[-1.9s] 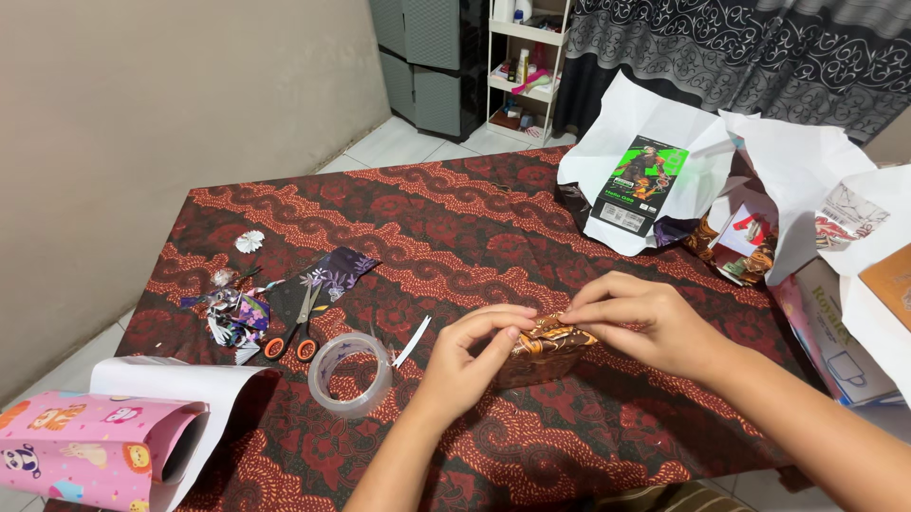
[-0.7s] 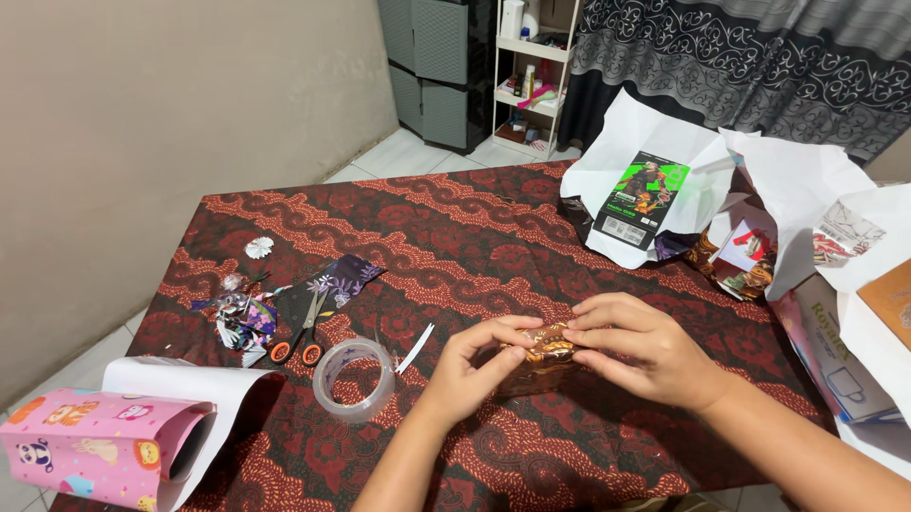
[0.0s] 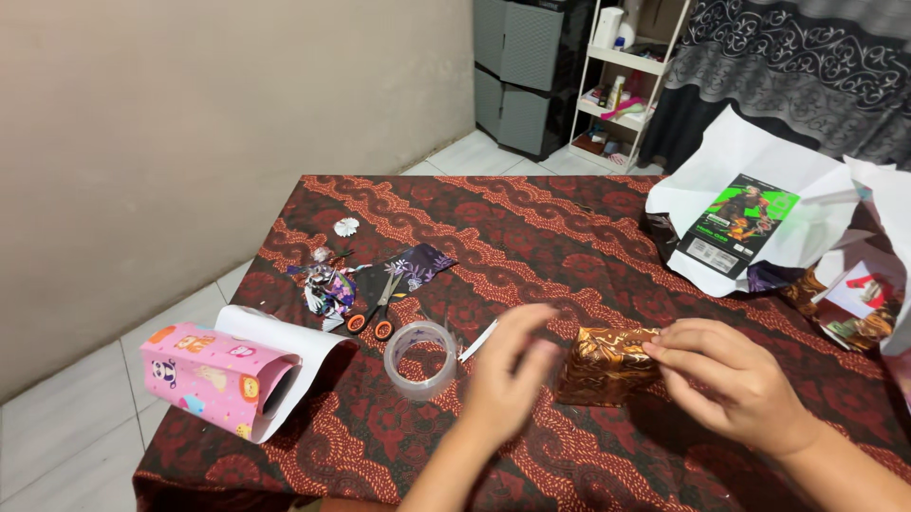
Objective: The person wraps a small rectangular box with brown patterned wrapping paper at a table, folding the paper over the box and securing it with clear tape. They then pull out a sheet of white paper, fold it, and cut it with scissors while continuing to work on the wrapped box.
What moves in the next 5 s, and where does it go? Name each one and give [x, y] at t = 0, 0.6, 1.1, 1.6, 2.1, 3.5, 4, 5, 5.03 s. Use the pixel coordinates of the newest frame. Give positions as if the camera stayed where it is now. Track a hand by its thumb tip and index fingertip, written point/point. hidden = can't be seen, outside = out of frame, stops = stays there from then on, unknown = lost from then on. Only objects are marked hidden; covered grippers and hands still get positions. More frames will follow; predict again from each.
left hand: [544, 348]/[547, 320] [407, 338]/[404, 332] [453, 340]/[442, 341] [452, 334]/[444, 344] [449, 341]/[444, 342] [424, 329]/[421, 324] [398, 329]/[393, 321] [404, 316]/[400, 301] [407, 316]/[404, 301]

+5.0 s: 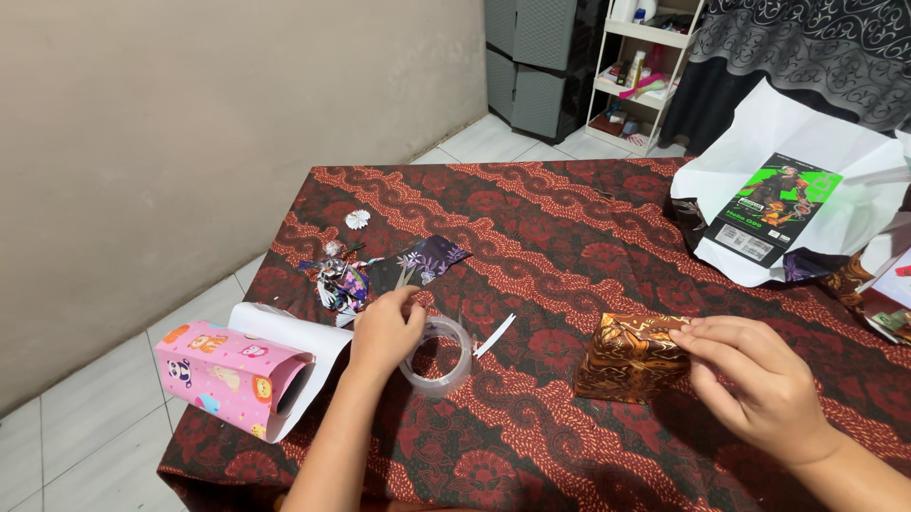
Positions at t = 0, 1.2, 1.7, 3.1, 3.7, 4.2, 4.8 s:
small box wrapped in brown patterned paper: hidden [636, 356] [639, 355] [655, 357] stops
roll of clear tape: [436, 356] [442, 354] [457, 370] stops
small piece of clear tape: hidden [462, 296] [450, 296] [669, 307] [670, 315] [671, 318] [659, 334]
left hand: [422, 307]/[418, 292] [456, 304]/[453, 296] [444, 287]/[438, 287] [656, 309]/[659, 298] [654, 348]/[656, 311] [659, 320]/[643, 318] [643, 325]/[628, 331]

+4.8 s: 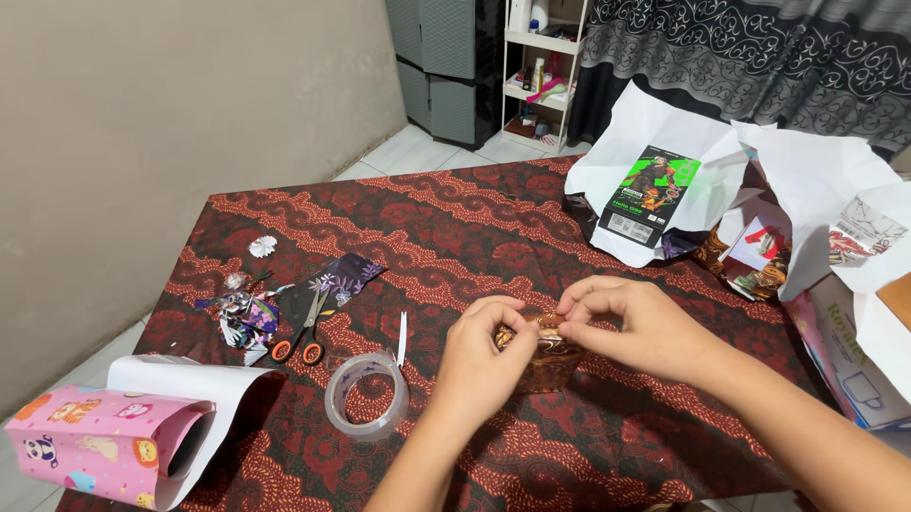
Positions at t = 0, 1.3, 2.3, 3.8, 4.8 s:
small box wrapped in brown patterned paper: [544, 356] [542, 364] [540, 361] [564, 298] [527, 349]
left hand: [532, 327]/[521, 335] [537, 347]/[521, 349] [524, 345]/[500, 347] [485, 354]/[468, 320] [511, 340]/[503, 306]
right hand: [570, 334]/[574, 340] [569, 355]/[583, 347] [566, 348]/[612, 342] [620, 279]/[604, 276] [584, 323]/[572, 289]

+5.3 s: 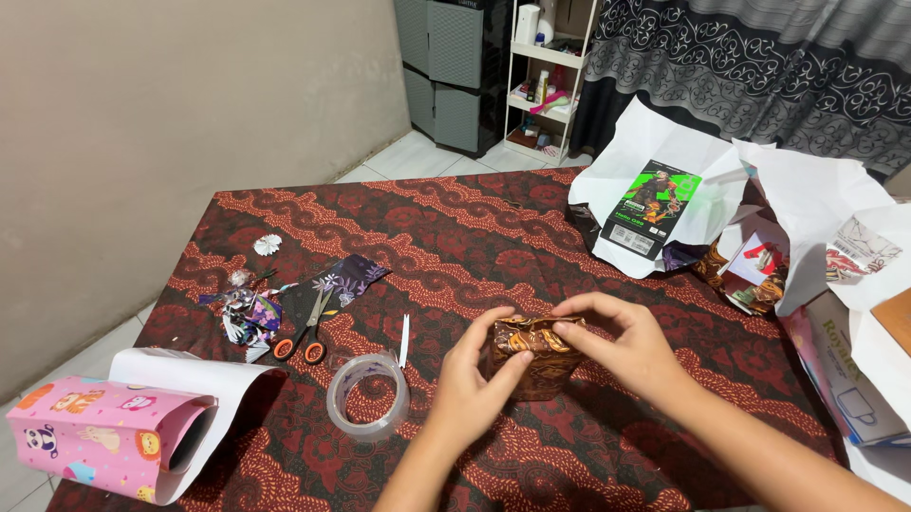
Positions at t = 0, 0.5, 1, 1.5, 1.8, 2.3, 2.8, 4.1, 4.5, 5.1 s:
left hand: [527, 356]/[513, 310] [502, 361]/[485, 322] [505, 357]/[488, 319] [506, 353]/[492, 315] [508, 351]/[495, 314] [513, 357]/[506, 319] [513, 360]/[506, 319] [510, 330]/[511, 329] stops
right hand: [564, 330]/[556, 319] [544, 306]/[539, 309] [532, 326]/[519, 320] [527, 320]/[520, 334] [524, 318]/[521, 331] [528, 315]/[531, 335] [535, 312]/[519, 319] [525, 330]/[520, 324] [527, 321]/[520, 321] [593, 314]/[562, 319]

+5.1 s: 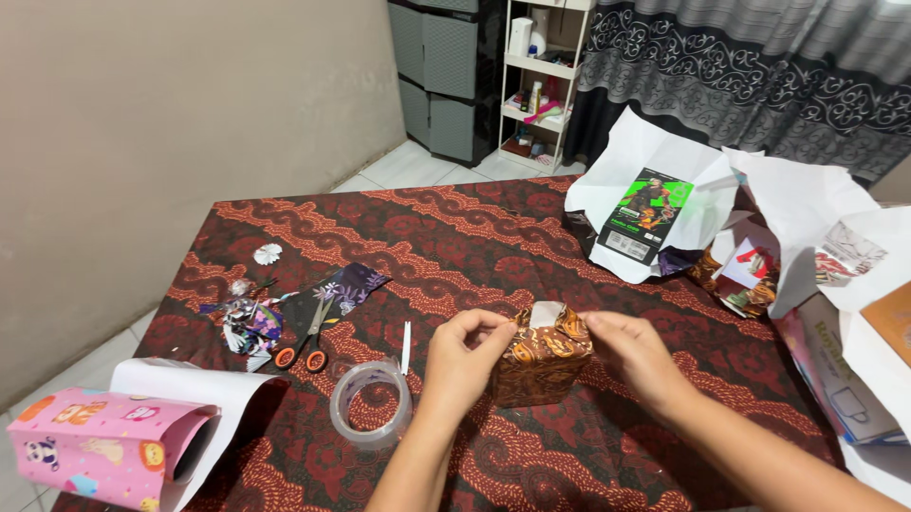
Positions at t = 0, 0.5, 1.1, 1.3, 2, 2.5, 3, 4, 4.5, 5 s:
left hand: [512, 327]/[511, 330] [512, 329]/[511, 329] [513, 330]/[512, 329] [514, 332]/[513, 330] [521, 334]/[516, 332] [516, 328]/[513, 333] [526, 331]/[512, 336] [516, 331]/[521, 331] [521, 337]/[530, 333] [521, 332]/[533, 326]
right hand: [592, 317]/[562, 322] [585, 322]/[564, 325] [574, 331]/[561, 338] [571, 333]/[559, 339] [555, 351]/[543, 343] [544, 339]/[530, 336] [537, 326]/[526, 324] [558, 329]/[542, 339] [565, 335]/[548, 338] [573, 332]/[556, 319]

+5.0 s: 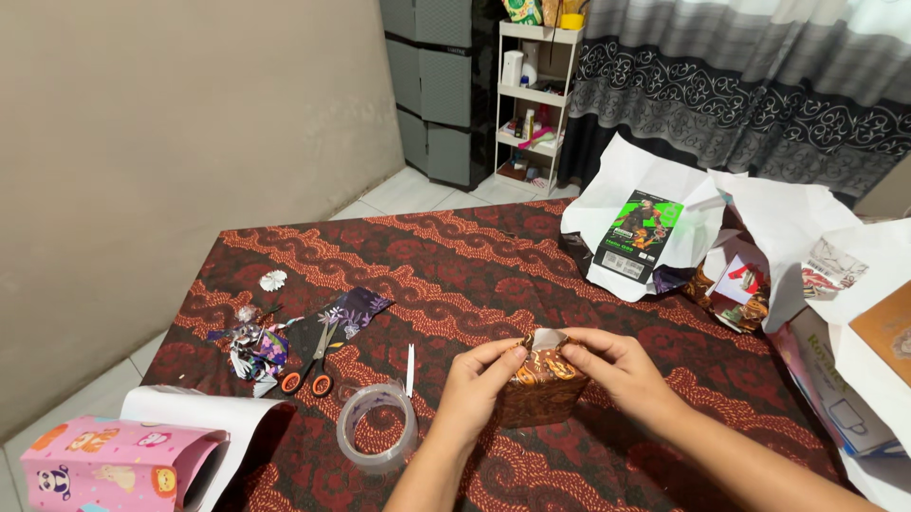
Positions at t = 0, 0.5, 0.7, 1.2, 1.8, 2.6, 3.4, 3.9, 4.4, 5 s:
left hand: [519, 352]/[531, 346] [520, 355]/[531, 348] [520, 355]/[532, 349] [520, 356]/[532, 350] [520, 360]/[531, 353] [520, 357]/[529, 353] [525, 373]/[535, 365] [531, 409]/[535, 369] [532, 392]/[536, 363] [520, 394]/[535, 370]
right hand: [570, 352]/[553, 339] [572, 345]/[557, 338] [568, 346]/[555, 340] [562, 342]/[552, 338] [526, 348]/[526, 351] [584, 358]/[565, 348] [588, 360]/[568, 355] [589, 359]/[574, 362] [574, 354]/[572, 359] [564, 372]/[558, 342]

